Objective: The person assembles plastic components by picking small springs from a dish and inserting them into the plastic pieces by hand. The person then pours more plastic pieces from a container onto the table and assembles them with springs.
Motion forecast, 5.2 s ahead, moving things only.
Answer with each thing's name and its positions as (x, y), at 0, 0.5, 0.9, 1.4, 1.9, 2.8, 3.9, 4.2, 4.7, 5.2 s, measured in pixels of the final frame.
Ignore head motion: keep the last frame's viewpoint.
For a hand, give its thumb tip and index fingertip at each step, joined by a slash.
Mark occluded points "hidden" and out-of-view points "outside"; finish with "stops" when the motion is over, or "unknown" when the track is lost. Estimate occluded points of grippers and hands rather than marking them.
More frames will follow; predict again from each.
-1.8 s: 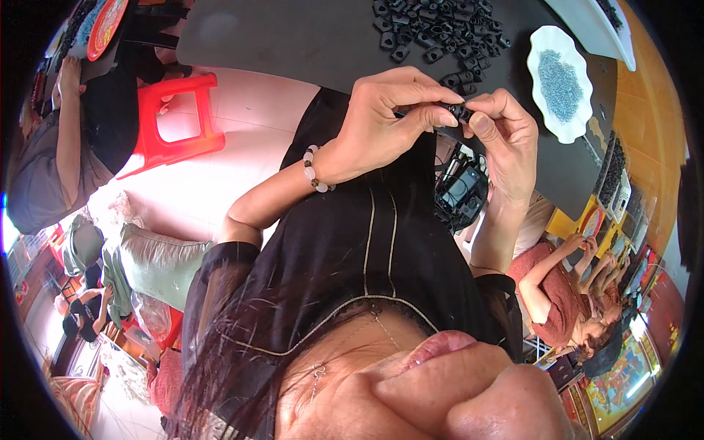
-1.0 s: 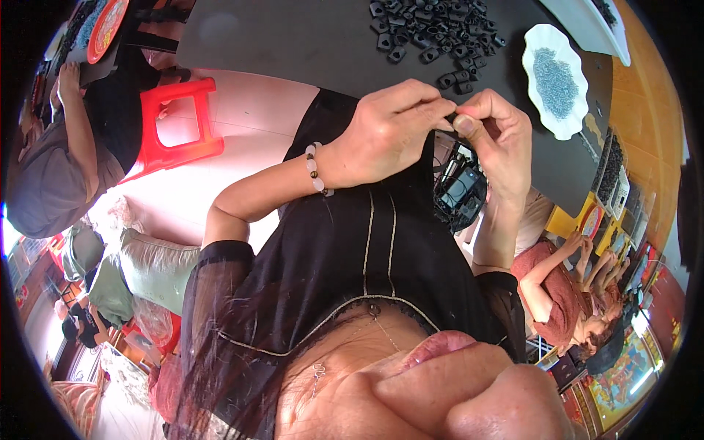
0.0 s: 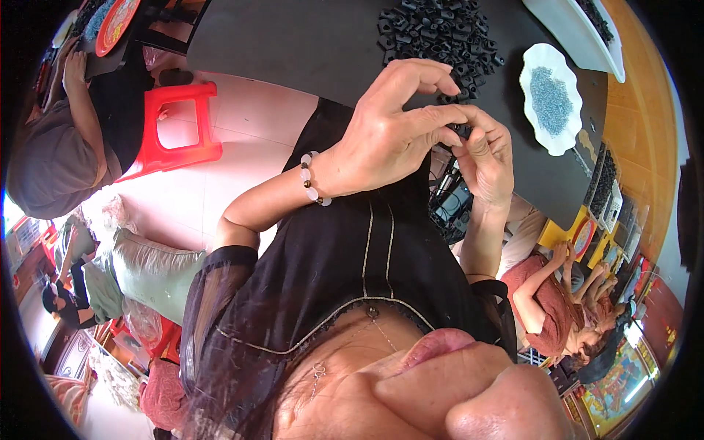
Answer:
black plastic cord lock housing: (460, 131) (455, 117) (472, 91) hidden hidden hidden hidden hidden hidden hidden
black plastic cord lock plunger: (466, 132) (465, 117) (479, 90) hidden hidden hidden hidden hidden hidden hidden
small metal spring: hidden hidden hidden hidden hidden hidden hidden (569, 72) (559, 91) (573, 116)
left hand: (449, 134)/(463, 115) (446, 132)/(457, 100) (440, 113)/(444, 98) (427, 111)/(431, 105) (432, 108)/(434, 103) (439, 97)/(448, 90) (445, 109)/(448, 94) (442, 109)/(445, 95) (458, 113)/(462, 105) (558, 116)/(553, 101)
right hand: (480, 131)/(442, 108) (494, 118)/(468, 109) (496, 87)/(492, 82) (542, 41)/(542, 27) (505, 71)/(506, 55) (569, 89)/(569, 84) (559, 75)/(565, 79) (572, 76)/(572, 74) (570, 98)/(568, 89) (583, 125)/(582, 114)

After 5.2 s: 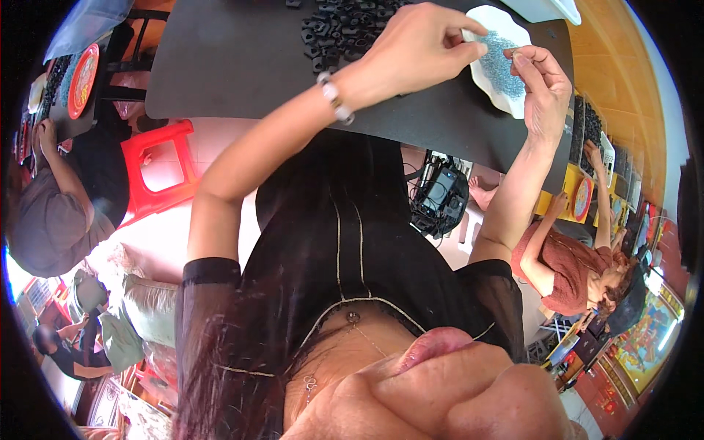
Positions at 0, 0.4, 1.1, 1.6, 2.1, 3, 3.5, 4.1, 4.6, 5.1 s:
black plastic cord lock housing: hidden hidden hidden hidden (487, 41) (421, 80) (396, 92) (375, 94) (370, 93) (367, 90)
small metal spring: (508, 53) (521, 65) (520, 54) (524, 60) (510, 47) (434, 82) hidden hidden hidden hidden
left hand: (481, 51)/(476, 42) (526, 60)/(514, 54) (513, 56)/(511, 45) (517, 60)/(512, 63) (499, 38)/(488, 39) (416, 86)/(420, 71) (391, 95)/(397, 81) (371, 101)/(377, 85) (366, 101)/(371, 84) (364, 96)/(370, 81)
right hand: (520, 58)/(517, 49) (528, 72)/(527, 60) (526, 63)/(524, 52) (533, 65)/(524, 61) (516, 45)/(511, 47) (442, 87)/(449, 78) (409, 99)/(409, 86) (435, 73)/(435, 65) (438, 47)/(439, 43) (420, 52)/(421, 39)

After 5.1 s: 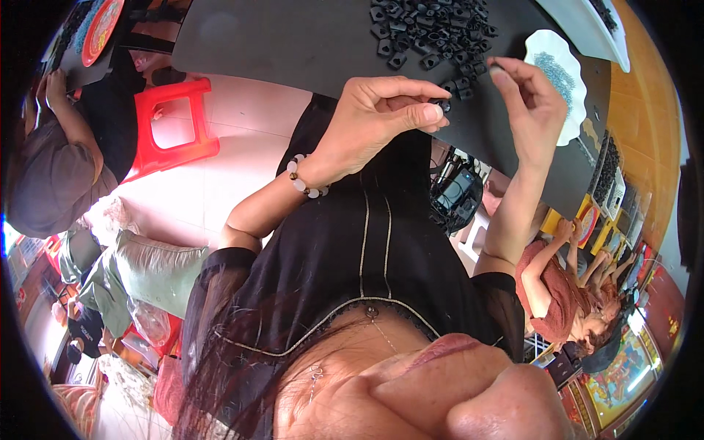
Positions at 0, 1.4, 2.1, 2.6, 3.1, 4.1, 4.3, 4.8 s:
black plastic cord lock housing: (440, 106) (449, 123) (447, 135) (450, 150) (450, 131) (451, 154) (455, 158) (462, 147)
black plastic cord lock plunger: (493, 67) (462, 128) (458, 138) (457, 153) (458, 133) (459, 157) (463, 161) (470, 149)
left hand: (437, 113)/(444, 94) (445, 133)/(451, 114) (436, 137)/(452, 127) (429, 146)/(454, 137) (435, 131)/(455, 120) (441, 155)/(464, 144) (445, 158)/(470, 149) (447, 144)/(470, 134)
right hand: (497, 74)/(500, 60) (465, 134)/(470, 124) (456, 139)/(463, 137) (455, 155)/(463, 153) (459, 138)/(457, 120) (475, 162)/(436, 129) (478, 165)/(439, 127) (503, 162)/(447, 130)

